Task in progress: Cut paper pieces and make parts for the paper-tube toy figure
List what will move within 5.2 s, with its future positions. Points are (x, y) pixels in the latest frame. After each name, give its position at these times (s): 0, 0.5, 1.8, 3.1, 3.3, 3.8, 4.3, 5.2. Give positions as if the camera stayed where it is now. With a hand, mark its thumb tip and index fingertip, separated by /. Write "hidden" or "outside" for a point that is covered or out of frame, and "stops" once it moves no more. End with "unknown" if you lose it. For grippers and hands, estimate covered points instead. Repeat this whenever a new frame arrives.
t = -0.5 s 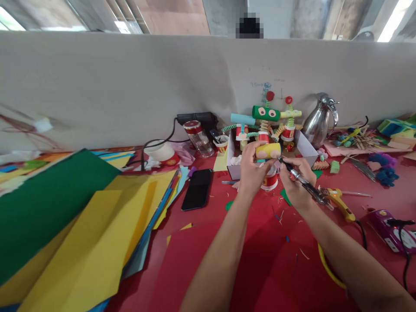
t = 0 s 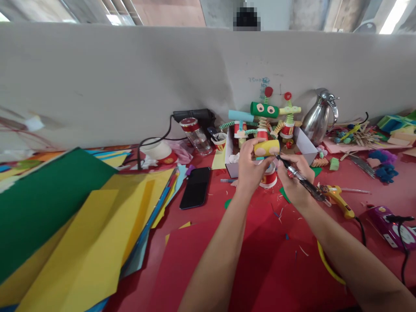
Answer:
black marker pen: (300, 179) (300, 177) (300, 176) (300, 176) (299, 177) (299, 178) (318, 186) (288, 183)
left hand: (271, 157)/(265, 141) (270, 157)/(264, 141) (271, 156)/(265, 142) (270, 156)/(264, 142) (270, 155)/(264, 142) (271, 156)/(265, 141) (264, 162)/(250, 128) (260, 156)/(260, 155)
right hand: (280, 162)/(279, 159) (281, 161)/(279, 159) (281, 161)/(280, 159) (281, 161)/(279, 159) (280, 160)/(278, 159) (280, 162)/(278, 161) (292, 167)/(291, 167) (268, 165)/(269, 165)

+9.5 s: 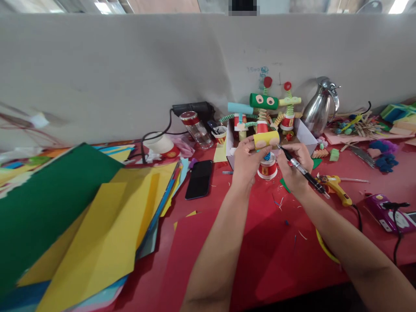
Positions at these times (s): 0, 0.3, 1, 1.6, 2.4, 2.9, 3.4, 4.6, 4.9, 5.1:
black marker pen: (303, 172) (301, 171) (301, 168) (300, 167) (300, 167) (300, 168) (312, 174) (287, 171) stops
right hand: (280, 151)/(281, 150) (279, 150)/(280, 150) (280, 149)/(280, 150) (278, 149)/(280, 150) (278, 150)/(279, 150) (278, 149)/(278, 149) (287, 151)/(288, 152) (266, 152)/(267, 153) stops

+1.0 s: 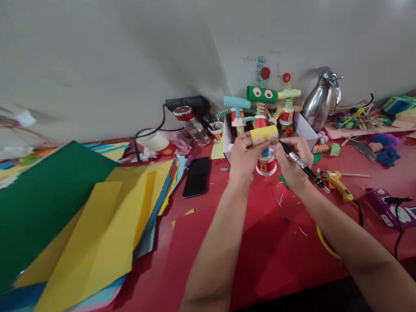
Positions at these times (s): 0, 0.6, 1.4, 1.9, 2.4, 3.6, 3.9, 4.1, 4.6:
black marker pen: (301, 164) (300, 163) (300, 163) (300, 164) (313, 170) (287, 167) stops
right hand: (279, 145)/(280, 145) (277, 144)/(279, 145) (277, 145)/(278, 145) (277, 145)/(278, 145) (287, 147)/(288, 148) (265, 148)/(266, 149) stops

